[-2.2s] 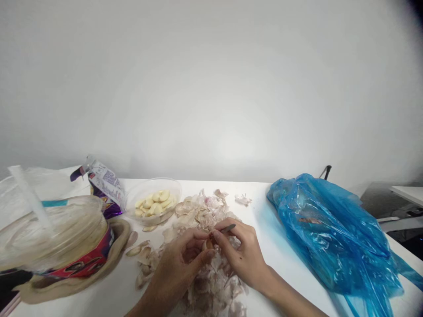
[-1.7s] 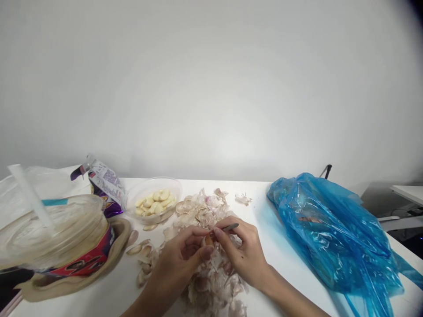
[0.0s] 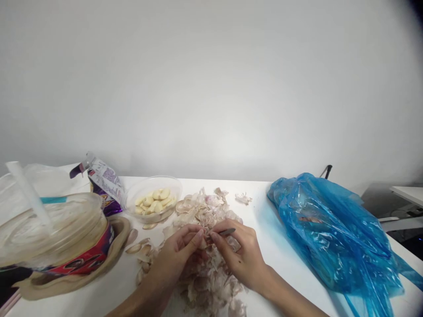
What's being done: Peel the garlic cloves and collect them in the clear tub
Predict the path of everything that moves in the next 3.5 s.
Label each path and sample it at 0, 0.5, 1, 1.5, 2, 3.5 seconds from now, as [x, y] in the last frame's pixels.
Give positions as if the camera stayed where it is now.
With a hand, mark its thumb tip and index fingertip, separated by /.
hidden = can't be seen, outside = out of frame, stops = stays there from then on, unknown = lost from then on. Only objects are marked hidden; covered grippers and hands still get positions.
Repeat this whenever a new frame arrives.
garlic clove: [203, 240] [201, 237] [200, 235] [194, 232] [196, 232] [208, 248]
small thin metal blade: [224, 232] [225, 232] [231, 228] [234, 225] [227, 224] hidden
left hand: [207, 231]/[210, 232] [212, 238]/[209, 230] [202, 228]/[206, 232] [204, 231]/[202, 223] [207, 232]/[203, 224] [212, 253]/[214, 235]
right hand: [215, 237]/[210, 240] [217, 236]/[211, 238] [223, 230]/[216, 231] [225, 228]/[219, 230] [227, 226]/[218, 225] [213, 233]/[205, 257]

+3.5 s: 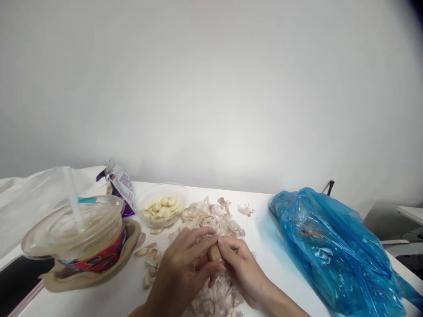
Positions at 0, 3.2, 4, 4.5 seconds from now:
garlic clove: [215, 253] [217, 243] [218, 245] [218, 247]
right hand: [220, 238]/[212, 260] [221, 229]/[211, 240] [224, 229]/[211, 241] [223, 232]/[211, 245]

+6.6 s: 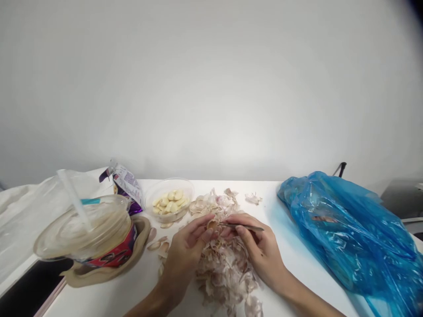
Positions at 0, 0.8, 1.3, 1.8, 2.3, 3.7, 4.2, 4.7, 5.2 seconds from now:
small thin metal blade: [243, 226] [242, 235] [240, 236] [240, 240] [240, 239] [239, 235] [244, 239] [241, 238] [240, 239]
left hand: [213, 229]/[212, 217] [213, 232]/[218, 221] [211, 230]/[215, 218] [210, 230]/[215, 218] [210, 230]/[216, 218] [214, 234]/[221, 224] stops
right hand: [239, 226]/[228, 220] [236, 237]/[225, 229] [237, 238]/[225, 232] [236, 241]/[224, 234] [237, 240]/[224, 233] [237, 237]/[228, 235] [238, 241]/[230, 237] [237, 237]/[229, 235] [236, 240]/[227, 235]

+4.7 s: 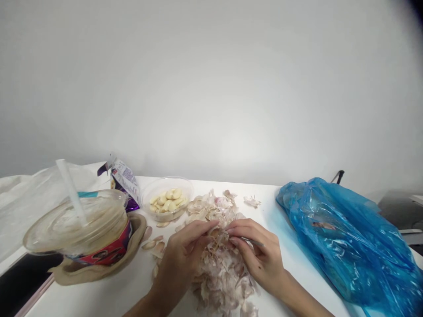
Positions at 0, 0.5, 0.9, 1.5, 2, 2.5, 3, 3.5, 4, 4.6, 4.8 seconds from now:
garlic clove: [214, 232] [213, 232] [213, 232] [215, 235] [215, 231] [211, 228] [213, 231] [216, 237] stops
small thin metal blade: [241, 240] [240, 240] [239, 241] hidden hidden [242, 237] [243, 238] [229, 238] [229, 241] hidden hidden
left hand: [212, 236]/[219, 225] [210, 235]/[218, 225] [209, 234]/[217, 223] [212, 236]/[219, 226] [214, 233]/[217, 223] [217, 230]/[213, 220] [218, 230]/[213, 223] [222, 239]/[212, 235] [222, 242]/[212, 240] [218, 239]/[220, 226] [216, 234]/[221, 227]
right hand: [237, 239]/[228, 236] [235, 241]/[226, 236] [235, 243]/[226, 237] [225, 257]/[213, 252] [227, 254]/[215, 248] [237, 238]/[228, 232] [240, 238]/[230, 242] [233, 238]/[221, 235] [225, 247]/[219, 245] [232, 243]/[221, 236] [227, 243]/[219, 232]

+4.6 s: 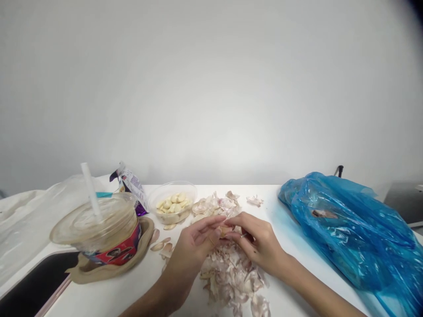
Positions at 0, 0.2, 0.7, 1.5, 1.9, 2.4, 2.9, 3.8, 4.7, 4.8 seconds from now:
garlic clove: [223, 231] [223, 229] [222, 237] [222, 230] [222, 230] [226, 233] [228, 236] [218, 224] [222, 236] [224, 237]
small thin metal blade: hidden hidden hidden [252, 226] [251, 223] [251, 220] [256, 223] [262, 232] [250, 246] [253, 244]
left hand: [222, 229]/[224, 219] [221, 224]/[225, 220] [232, 239]/[229, 233] [223, 230]/[220, 224] [227, 234]/[221, 224] [229, 238]/[224, 228] [233, 239]/[228, 230] [217, 222]/[220, 223] [224, 228]/[227, 235] [225, 230]/[230, 235]
right hand: [237, 233]/[225, 227] [231, 233]/[223, 223] [251, 214]/[233, 220] [239, 224]/[233, 220] [238, 226]/[232, 222] [239, 222]/[234, 224] [243, 224]/[236, 225] [245, 232]/[240, 225] [240, 244]/[228, 238] [244, 241]/[230, 236]

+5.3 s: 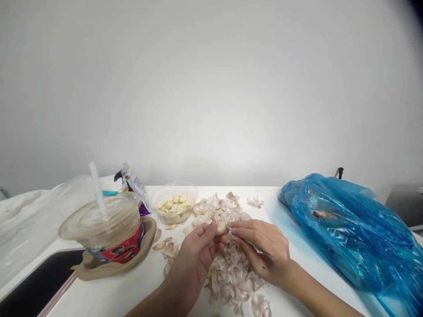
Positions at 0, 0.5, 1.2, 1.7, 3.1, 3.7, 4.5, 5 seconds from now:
garlic clove: [221, 227] [218, 225] [219, 226] hidden [202, 245] [225, 243] [224, 231] hidden
small thin metal blade: [251, 244] [251, 248] [253, 243] [255, 232] hidden hidden hidden hidden
left hand: [219, 224]/[221, 229] [217, 221]/[222, 210] [218, 218]/[232, 217] [230, 235]/[233, 215] [215, 232]/[221, 236] [224, 225]/[234, 223] [216, 221]/[227, 212] [235, 246]/[233, 211]
right hand: [240, 241]/[229, 234] [239, 244]/[229, 238] [239, 239]/[231, 234] [243, 229]/[236, 227] [238, 229]/[229, 230] [223, 262]/[218, 234] [232, 236]/[221, 230] [237, 228]/[223, 222]

